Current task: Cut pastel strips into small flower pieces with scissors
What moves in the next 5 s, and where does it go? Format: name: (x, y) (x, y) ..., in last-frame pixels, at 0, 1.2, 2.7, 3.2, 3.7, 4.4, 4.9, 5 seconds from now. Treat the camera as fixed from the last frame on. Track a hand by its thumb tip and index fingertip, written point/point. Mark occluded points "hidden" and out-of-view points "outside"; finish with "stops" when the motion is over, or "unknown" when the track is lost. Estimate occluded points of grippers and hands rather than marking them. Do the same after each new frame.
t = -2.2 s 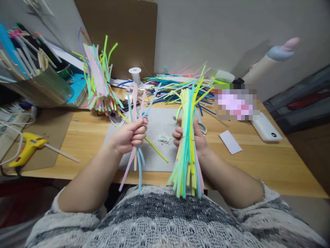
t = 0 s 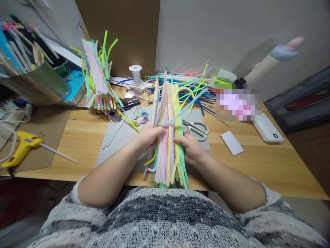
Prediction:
large pastel pipe cleaner bundle: (171, 134) (169, 134) (100, 85) hidden hidden (68, 80) stops
small bunch of pink, blue and lilac pipe cleaners: (156, 127) (156, 128) (60, 89) hidden hidden (53, 63) (70, 77) (78, 80)
left hand: (167, 132)/(166, 132) (165, 131)/(162, 131) (101, 93)/(102, 94) unknown
right hand: (172, 139)/(171, 131) (174, 140)/(170, 132) (179, 134)/(172, 131) (174, 138)/(169, 136) (171, 139)/(166, 138) (170, 140)/(166, 138) stops

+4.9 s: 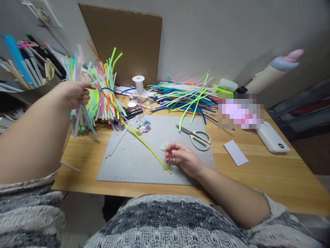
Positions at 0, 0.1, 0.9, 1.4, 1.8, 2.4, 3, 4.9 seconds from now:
small bunch of pink, blue and lilac pipe cleaners: (78, 91) (86, 93) (137, 123) (165, 131) (164, 132) (158, 148) (162, 139) (194, 142)
multicolour pipe cleaner bundle with blue tie: (106, 93) (106, 93) (106, 93) (106, 93) (106, 93) (106, 93) (106, 93) (80, 79)
left hand: (98, 91)/(92, 90) (104, 94)/(96, 91) (145, 107)/(159, 112) (173, 119)/(179, 120) (171, 123)/(180, 128) (138, 112)/(143, 124) (110, 101)/(118, 115) (87, 97)/(84, 93)
right hand: (172, 152)/(168, 151) (171, 152)/(168, 151) (171, 150)/(165, 149) (161, 138)/(162, 138) (164, 145)/(165, 144) (161, 149)/(164, 156) (171, 143)/(177, 151) (192, 138)/(192, 143)

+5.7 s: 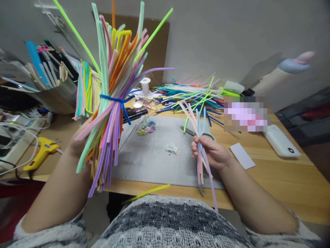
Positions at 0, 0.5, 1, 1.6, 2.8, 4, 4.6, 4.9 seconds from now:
small bunch of pink, blue and lilac pipe cleaners: (199, 145) (199, 145) (200, 145) (205, 145) (206, 139) (171, 149) (163, 143) (165, 148)
yellow pipe cleaner: (147, 193) (147, 193) (157, 185) (169, 127) (190, 93) stops
right hand: (199, 139)/(197, 142) (198, 140)/(196, 142) (197, 140)/(196, 141) (199, 140)/(195, 133) (201, 135)/(197, 130) (181, 159)/(185, 170) (170, 101)/(170, 101) (176, 80)/(177, 82)

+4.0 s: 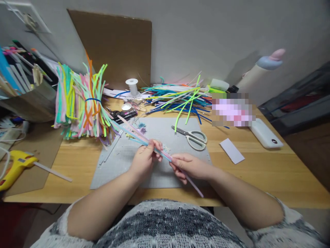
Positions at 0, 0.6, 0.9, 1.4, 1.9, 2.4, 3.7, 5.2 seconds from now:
small bunch of pink, blue and lilac pipe cleaners: (161, 152) (152, 146) (155, 151) (157, 153) (158, 155) (155, 150) (163, 156) (163, 154)
lilac pipe cleaner: hidden hidden hidden hidden (182, 15) (157, 142) (168, 150) (169, 149)
left hand: (156, 140)/(160, 149) (151, 138)/(155, 144) (154, 141)/(158, 148) (155, 143)/(159, 149) (156, 144)/(158, 150) (148, 140)/(155, 135) (164, 152)/(164, 150) (164, 157)/(166, 153)
right hand: (172, 161)/(177, 172) (159, 101)/(160, 102) (163, 80)/(165, 83) (160, 93)/(163, 93) (186, 24)/(174, 57) (181, 157)/(172, 155) (165, 152)/(165, 155) (162, 156)/(159, 155)

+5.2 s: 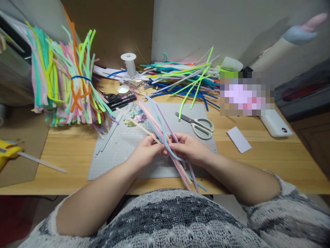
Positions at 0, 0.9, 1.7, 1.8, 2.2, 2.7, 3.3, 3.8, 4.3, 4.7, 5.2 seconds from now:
small bunch of pink, blue and lilac pipe cleaners: (167, 143) (169, 147) (170, 147) (171, 150) (175, 149) (179, 148) (185, 144) (176, 142) (173, 147) (173, 149) (171, 154)
lilac pipe cleaner: (174, 138) (175, 142) (177, 141) (179, 140) (178, 146) (182, 139) hidden hidden hidden hidden hidden
left hand: (169, 147)/(171, 142) (170, 144)/(169, 142) (170, 139)/(167, 143) (168, 137)/(166, 142) (168, 139)/(165, 143) (165, 134)/(163, 132) (164, 139)/(164, 141) (165, 136)/(160, 135) (165, 137)/(157, 140) (154, 129)/(148, 131) (169, 141)/(167, 137)
right hand: (167, 146)/(162, 144) (165, 152)/(162, 149) (168, 148)/(165, 146) (170, 148)/(167, 147) (169, 154)/(165, 154) (172, 146)/(168, 152) (175, 136)/(173, 138) (167, 145)/(171, 147) (166, 151)/(166, 155) (174, 154)/(173, 159) (169, 159)/(171, 164)

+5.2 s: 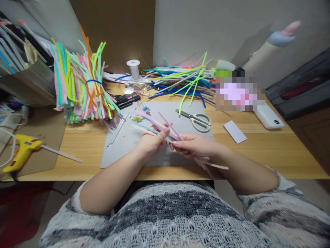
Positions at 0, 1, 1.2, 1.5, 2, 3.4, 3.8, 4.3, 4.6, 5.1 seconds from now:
small bunch of pink, blue and lilac pipe cleaners: (173, 138) (173, 158) (167, 154) (165, 156) (175, 135) (154, 121) (149, 125) stops
lilac pipe cleaner: hidden hidden hidden hidden hidden hidden (162, 173) (150, 162) (146, 162) (146, 163)
left hand: (170, 127)/(169, 127) (172, 153)/(169, 153) (151, 147)/(147, 149) (139, 153)/(135, 153) (110, 153)/(104, 147) (120, 148)/(127, 138) (132, 178)/(135, 178) (107, 180)/(102, 175) (109, 180)/(103, 168) (109, 179)/(103, 167)
right hand: (171, 143)/(173, 150) (174, 167)/(174, 170) (185, 162)/(185, 165) (184, 158)/(186, 166) (190, 145)/(190, 148) (175, 115)/(168, 114) (159, 177)/(152, 173) (122, 167)/(125, 169) stops

